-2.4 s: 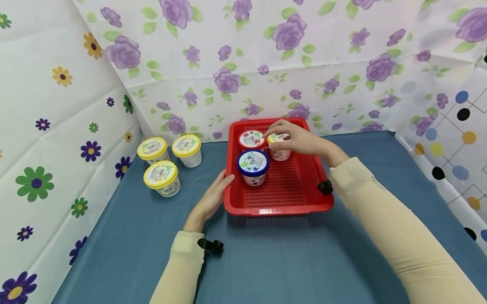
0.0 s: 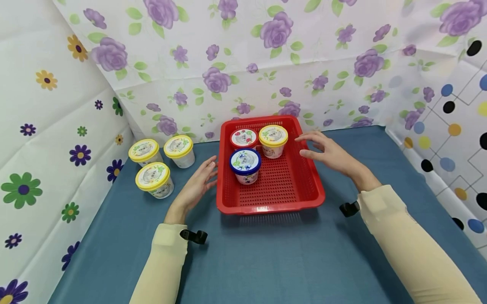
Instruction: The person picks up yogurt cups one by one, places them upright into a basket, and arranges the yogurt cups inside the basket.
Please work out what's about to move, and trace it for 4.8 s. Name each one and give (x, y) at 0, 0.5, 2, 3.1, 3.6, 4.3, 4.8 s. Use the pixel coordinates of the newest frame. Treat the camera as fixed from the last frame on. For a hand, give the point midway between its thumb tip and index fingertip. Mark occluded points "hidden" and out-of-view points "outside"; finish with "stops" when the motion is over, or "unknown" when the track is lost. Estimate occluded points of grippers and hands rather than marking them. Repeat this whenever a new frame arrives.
left hand: (214, 159) (210, 157) (184, 153) (165, 151) (161, 150) (156, 150) (151, 153)
right hand: (294, 147) (300, 148) (306, 154) (304, 155) (303, 156) (301, 158) (301, 160)

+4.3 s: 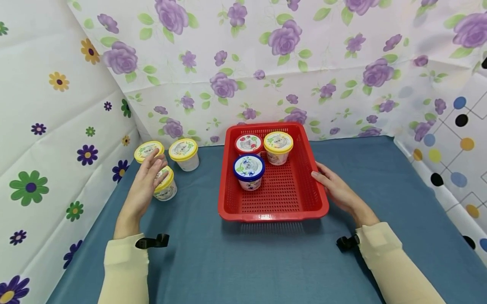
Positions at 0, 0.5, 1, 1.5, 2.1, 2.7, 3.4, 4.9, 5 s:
left hand: (160, 153) (156, 155) (154, 156) (152, 158) (154, 163) (157, 170) (162, 178) stops

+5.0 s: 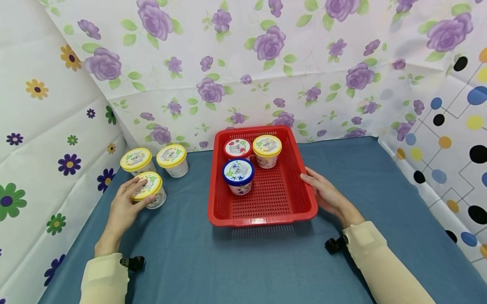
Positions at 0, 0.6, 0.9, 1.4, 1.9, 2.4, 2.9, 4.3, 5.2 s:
yogurt cup with yellow lid: (149, 190) (149, 190) (149, 189) (149, 186) (155, 176) (166, 168) (183, 157) (220, 144) (240, 140)
left hand: (151, 186) (151, 185) (151, 184) (148, 180) (154, 172) (164, 166) (180, 156) (219, 142) (238, 139)

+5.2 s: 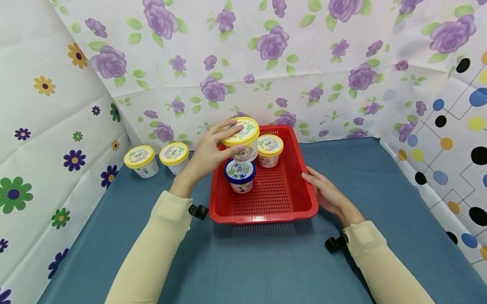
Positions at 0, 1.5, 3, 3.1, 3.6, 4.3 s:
yogurt cup with yellow lid: (242, 139) (278, 156) (277, 173) stops
left hand: (241, 137) (278, 152) (280, 173) (279, 173) (274, 174) (274, 174)

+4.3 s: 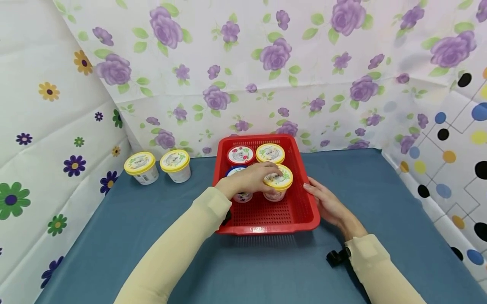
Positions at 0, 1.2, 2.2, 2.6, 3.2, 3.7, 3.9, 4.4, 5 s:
left hand: (275, 184) (273, 184) (269, 166) (258, 154) (238, 145) (226, 145) (222, 146) (208, 149) (189, 152)

